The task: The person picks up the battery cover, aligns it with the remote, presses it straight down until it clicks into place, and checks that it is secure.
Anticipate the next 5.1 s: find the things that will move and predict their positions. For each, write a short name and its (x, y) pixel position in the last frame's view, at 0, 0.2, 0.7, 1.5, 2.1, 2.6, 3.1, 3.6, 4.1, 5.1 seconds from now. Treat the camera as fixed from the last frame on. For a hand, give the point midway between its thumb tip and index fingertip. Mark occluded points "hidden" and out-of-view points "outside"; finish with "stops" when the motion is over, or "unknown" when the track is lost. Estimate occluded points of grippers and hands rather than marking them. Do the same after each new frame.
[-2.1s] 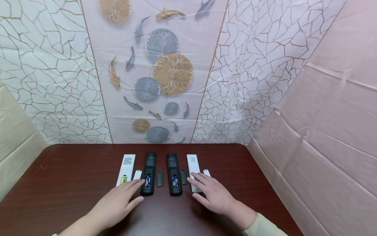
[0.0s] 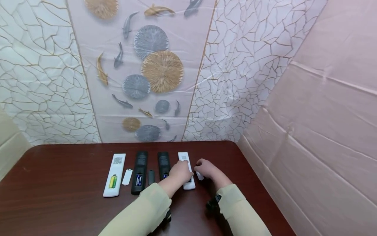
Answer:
white battery cover: (200, 175) (200, 175) (201, 176) (201, 176) (201, 175) (202, 173) (199, 171) (196, 167) (187, 171) (186, 173)
left hand: (194, 169) (193, 170) (193, 167) (199, 164) (194, 158) (192, 154) (189, 154) (183, 153) stops
right hand: (200, 165) (200, 166) (200, 166) (200, 167) (202, 168) (204, 167) (203, 164) (199, 159) (192, 161) (190, 164)

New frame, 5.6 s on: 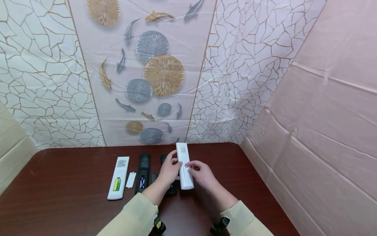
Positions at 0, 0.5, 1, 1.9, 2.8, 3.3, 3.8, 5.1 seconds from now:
white remote control: (184, 166) (185, 165) (186, 165) (189, 165) (196, 168) (197, 168) (198, 168) (194, 162)
white battery cover: (187, 175) (187, 175) (187, 175) (190, 174) (197, 177) (197, 176) (198, 177) hidden
left hand: (184, 154) (184, 153) (184, 153) (187, 154) (195, 159) (194, 161) (197, 163) (176, 159)
right hand: (191, 166) (193, 163) (194, 161) (196, 160) (207, 165) (208, 167) (208, 167) (196, 165)

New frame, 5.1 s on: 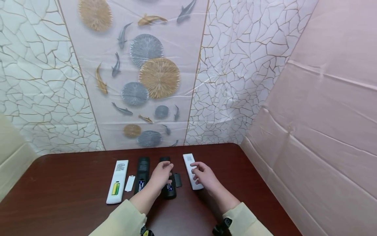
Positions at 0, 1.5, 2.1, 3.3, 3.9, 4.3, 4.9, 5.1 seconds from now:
black remote control: (168, 180) (167, 178) (167, 177) (168, 176) (163, 171) (159, 172) stops
black battery cover: (178, 180) (176, 177) (176, 177) (178, 177) (179, 175) (179, 175) (171, 176) (167, 178)
left hand: (175, 162) (172, 164) (173, 165) (171, 159) (165, 152) (161, 151) stops
right hand: (195, 167) (180, 175) (181, 176) (181, 171) (182, 166) (182, 167) (175, 167) (171, 169)

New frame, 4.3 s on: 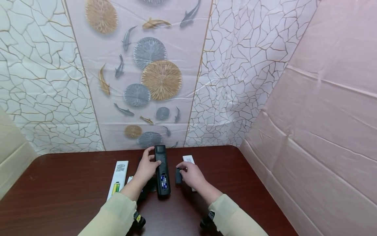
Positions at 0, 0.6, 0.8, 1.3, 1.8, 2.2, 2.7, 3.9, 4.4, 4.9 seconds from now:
black remote control: (162, 171) (160, 170) (161, 171) (162, 172) (162, 172) (163, 173) (162, 173) (165, 170) (169, 174) (172, 175)
black battery cover: (178, 176) (171, 177) (167, 179) (166, 181) (167, 181) (168, 182) (167, 181) (170, 181) (171, 184) (175, 184)
left hand: (161, 152) (160, 152) (161, 152) (163, 152) (165, 152) (166, 152) (166, 152) (167, 152) (170, 156) (173, 159)
right hand: (182, 168) (175, 169) (172, 170) (170, 173) (172, 173) (172, 174) (175, 171) (176, 165) (181, 169) (186, 168)

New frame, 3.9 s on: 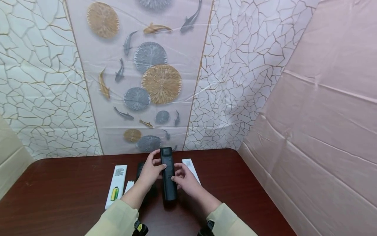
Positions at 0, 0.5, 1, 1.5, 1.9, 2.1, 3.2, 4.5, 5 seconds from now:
black remote control: (168, 174) (172, 178) (174, 179) (173, 180) (173, 180) (174, 181) (169, 171) stops
left hand: (167, 156) (169, 160) (173, 163) (171, 165) (171, 166) (172, 166) (150, 168) (146, 165) (148, 170)
right hand: (176, 169) (181, 172) (186, 172) (187, 170) (187, 171) (187, 171) (175, 171) (156, 183) (155, 185)

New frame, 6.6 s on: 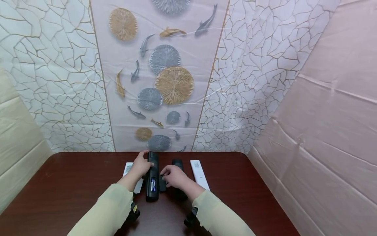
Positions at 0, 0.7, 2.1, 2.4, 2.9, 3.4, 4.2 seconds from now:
right hand: (166, 175) (171, 172) (164, 172) (164, 172) (165, 166) stops

